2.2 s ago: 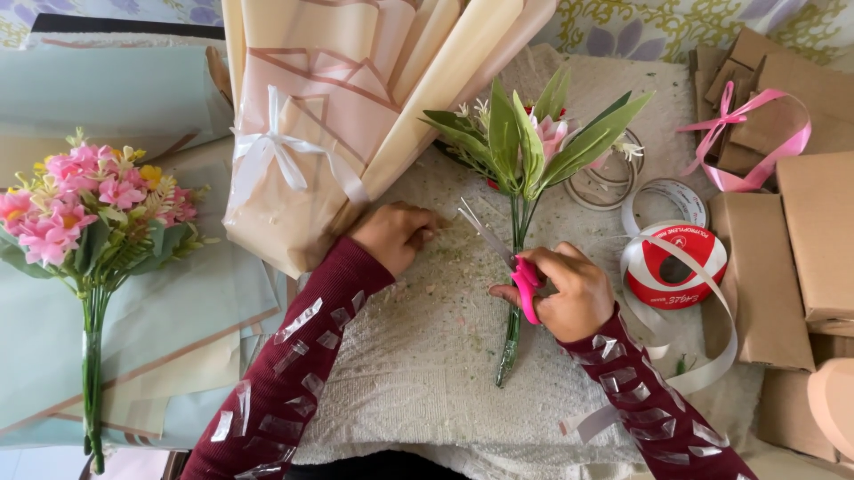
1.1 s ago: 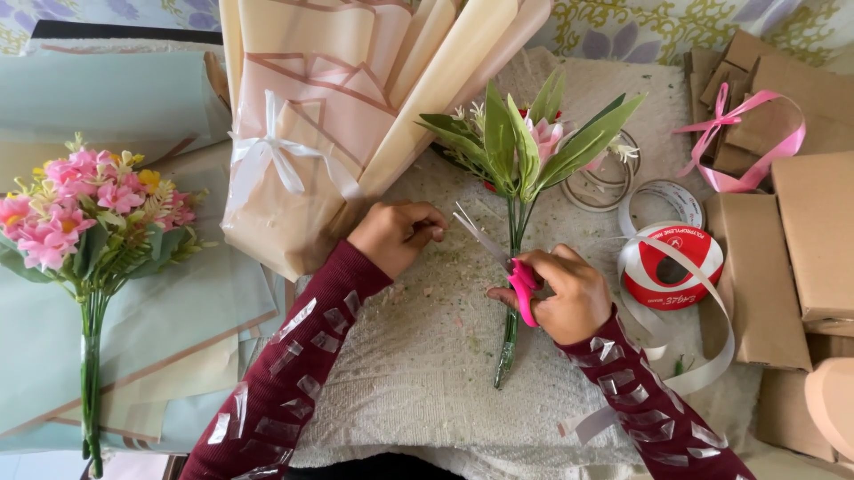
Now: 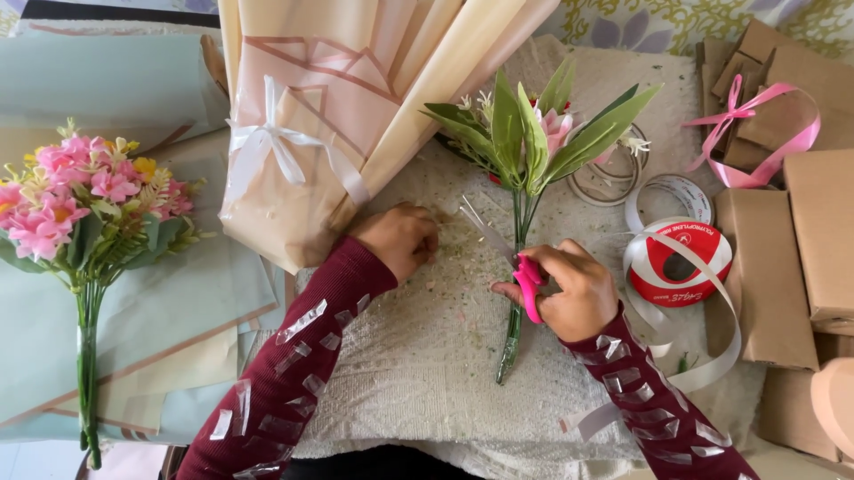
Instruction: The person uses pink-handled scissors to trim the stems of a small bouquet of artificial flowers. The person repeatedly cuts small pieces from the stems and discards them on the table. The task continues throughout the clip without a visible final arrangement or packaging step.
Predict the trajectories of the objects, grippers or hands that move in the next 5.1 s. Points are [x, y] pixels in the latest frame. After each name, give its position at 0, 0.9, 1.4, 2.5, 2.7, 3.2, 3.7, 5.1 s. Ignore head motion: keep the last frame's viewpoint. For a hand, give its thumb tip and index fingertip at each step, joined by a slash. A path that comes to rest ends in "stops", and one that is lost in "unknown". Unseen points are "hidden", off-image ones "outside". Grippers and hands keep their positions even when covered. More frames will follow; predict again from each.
left hand: [432, 259]/[432, 256] [448, 251]/[454, 245] [446, 257]/[457, 258] [460, 220]/[459, 209] [466, 229]/[466, 220] [477, 238]/[481, 228] [478, 247]/[476, 233] [471, 240]/[469, 229]
right hand: [498, 282]/[522, 260] [501, 283]/[527, 262] [502, 283]/[524, 263] [500, 279]/[523, 262] [499, 275]/[520, 263] [502, 272]/[522, 263] [502, 277]/[519, 266] [518, 274]/[524, 269]

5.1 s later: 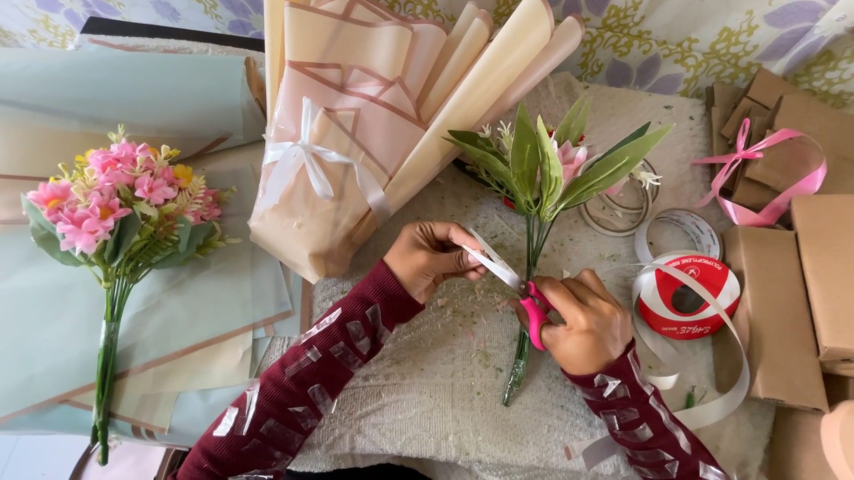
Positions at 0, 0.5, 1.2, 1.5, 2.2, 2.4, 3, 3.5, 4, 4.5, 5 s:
pink-handled scissors: [526, 292] [528, 290] [526, 288] [525, 288] [530, 283] [528, 283] [524, 290] [524, 293] [529, 288] [550, 275] [547, 275]
left hand: [484, 260]/[482, 249] [485, 258]/[482, 252] [484, 245]/[483, 238] [482, 246]/[481, 242] [485, 251]/[485, 243] [487, 252]/[483, 243] [484, 253]/[482, 243] [484, 259]/[480, 244] [482, 250]/[479, 243] [477, 253]/[478, 243] [448, 249]/[459, 243]
right hand: [526, 295]/[533, 290] [530, 295]/[537, 292] [518, 301]/[533, 296] [517, 304]/[532, 298] [519, 295]/[535, 286] [521, 292]/[531, 287] [505, 304]/[529, 289] [509, 300]/[529, 293] [520, 298]/[535, 296] [527, 290]/[557, 277] [523, 293]/[552, 277]

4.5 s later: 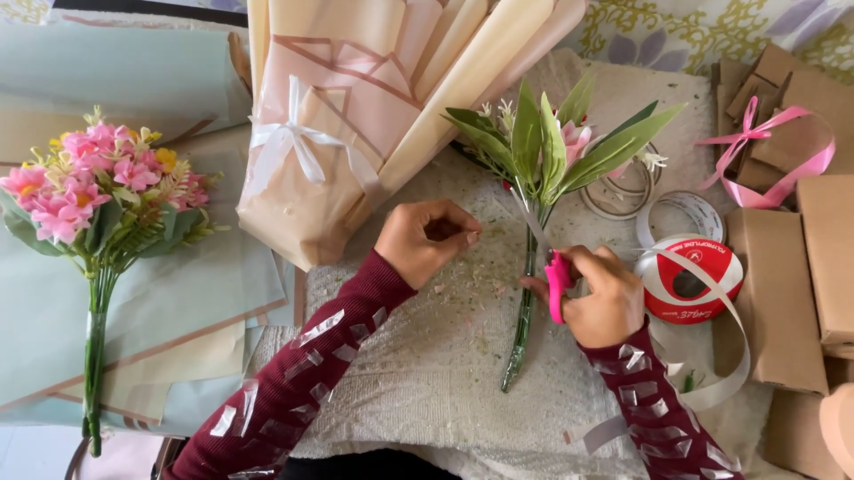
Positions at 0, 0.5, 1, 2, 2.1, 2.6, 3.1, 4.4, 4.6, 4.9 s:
pink-handled scissors: [551, 261] [548, 262] [546, 264] [544, 266] [543, 267] [544, 266] [543, 266] [535, 271] [537, 273] [534, 278]
thin pale stem piece: hidden hidden hidden [437, 232] [437, 232] [437, 232] [437, 232] [437, 232] [465, 270] [468, 270]
left hand: [477, 239]/[477, 229] [446, 235]/[457, 230] [454, 238]/[467, 232] [486, 305]/[510, 284] [488, 299]/[507, 290] [447, 255]/[450, 256] [467, 273]/[484, 274] [453, 241]/[464, 224] [429, 263]/[435, 257] [429, 272]/[449, 256]
right hand: [527, 277]/[559, 264] [523, 280]/[553, 264] [521, 279]/[551, 265] [521, 283]/[552, 265] [522, 282]/[550, 265] [523, 281]/[552, 265] [522, 282]/[549, 265] [518, 287]/[544, 271] [514, 289]/[541, 273] [514, 294]/[539, 278]

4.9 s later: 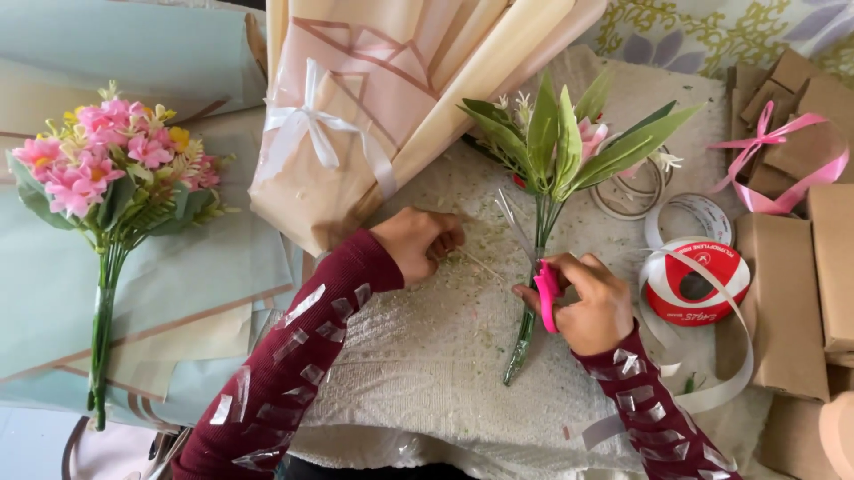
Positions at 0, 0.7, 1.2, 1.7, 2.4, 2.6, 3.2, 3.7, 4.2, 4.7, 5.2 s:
pink-handled scissors: [540, 273] [541, 274] [542, 273] [542, 274] [540, 273] [542, 272] [536, 275] [533, 277] [535, 278] [534, 281] [529, 292]
left hand: [435, 263]/[456, 248] [459, 270]/[463, 256] [477, 273]/[473, 252] [454, 249]/[471, 245] [462, 256]/[465, 256] [465, 246]/[470, 243] [473, 228]/[473, 215] [481, 231]/[477, 218] [483, 233]/[479, 222] [484, 232]/[480, 224] [485, 237]/[485, 220]
right hand: [520, 288]/[546, 273] [521, 287]/[545, 273] [522, 288]/[546, 271] [521, 287]/[546, 272] [520, 290]/[545, 272] [522, 287]/[546, 274] [513, 295]/[539, 275] [510, 294]/[534, 276] [519, 290]/[540, 279] [519, 293]/[537, 284] [508, 312]/[525, 299]

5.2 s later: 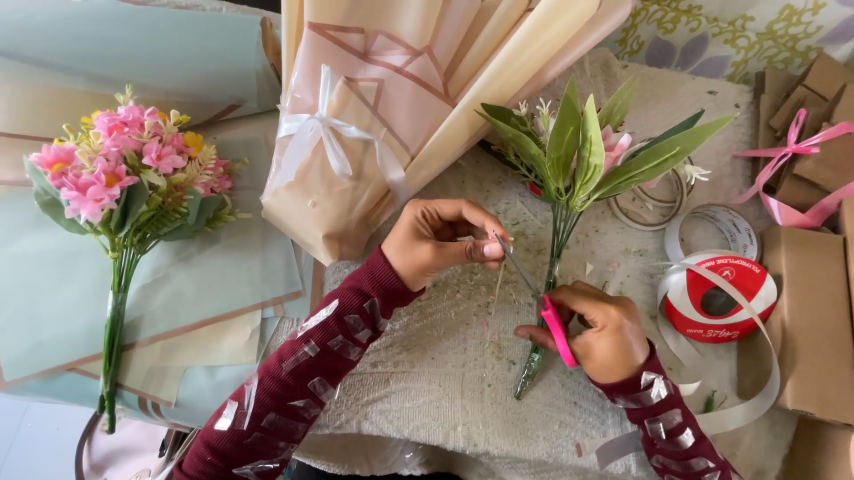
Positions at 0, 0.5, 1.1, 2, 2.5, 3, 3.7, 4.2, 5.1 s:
pink-handled scissors: [544, 305] [549, 297] [550, 291] [551, 289] [546, 294] [549, 292] [576, 273] [597, 263] [575, 276]
left hand: [501, 250]/[501, 232] [494, 239]/[497, 227] [498, 238]/[497, 224] [498, 229]/[499, 222] [503, 238]/[506, 236] [504, 243]/[501, 242] [470, 239]/[481, 238] [470, 261]/[485, 243] [496, 238]/[496, 227]
right hand: [521, 326]/[540, 313] [522, 313]/[548, 292] [535, 294]/[552, 289] [536, 296]/[555, 296] [526, 301]/[547, 293] [530, 300]/[551, 296] [552, 279]/[579, 276] [567, 270]/[592, 262] [555, 285]/[578, 280]

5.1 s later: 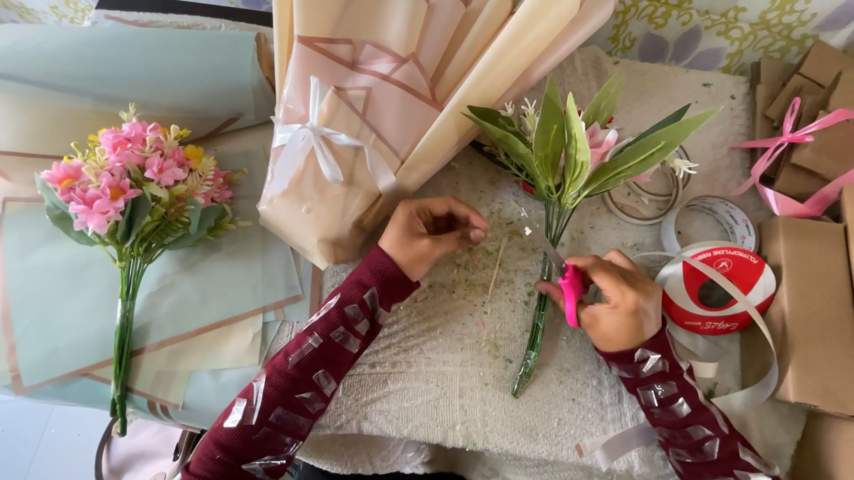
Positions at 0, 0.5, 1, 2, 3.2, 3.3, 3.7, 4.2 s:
pink-handled scissors: [566, 272] [545, 284] [547, 285] [567, 275] stops
left hand: [485, 237]/[485, 227] [496, 258]/[496, 230] [502, 262]/[496, 240] [446, 237]/[456, 237] [441, 215]/[450, 208] [456, 233]/[471, 234] [453, 274]/[454, 267] [456, 244]/[464, 253]
right hand: [547, 282]/[568, 276] [528, 295]/[553, 277] [529, 285]/[545, 279] [540, 284]/[572, 271] [538, 285]/[567, 271] stops

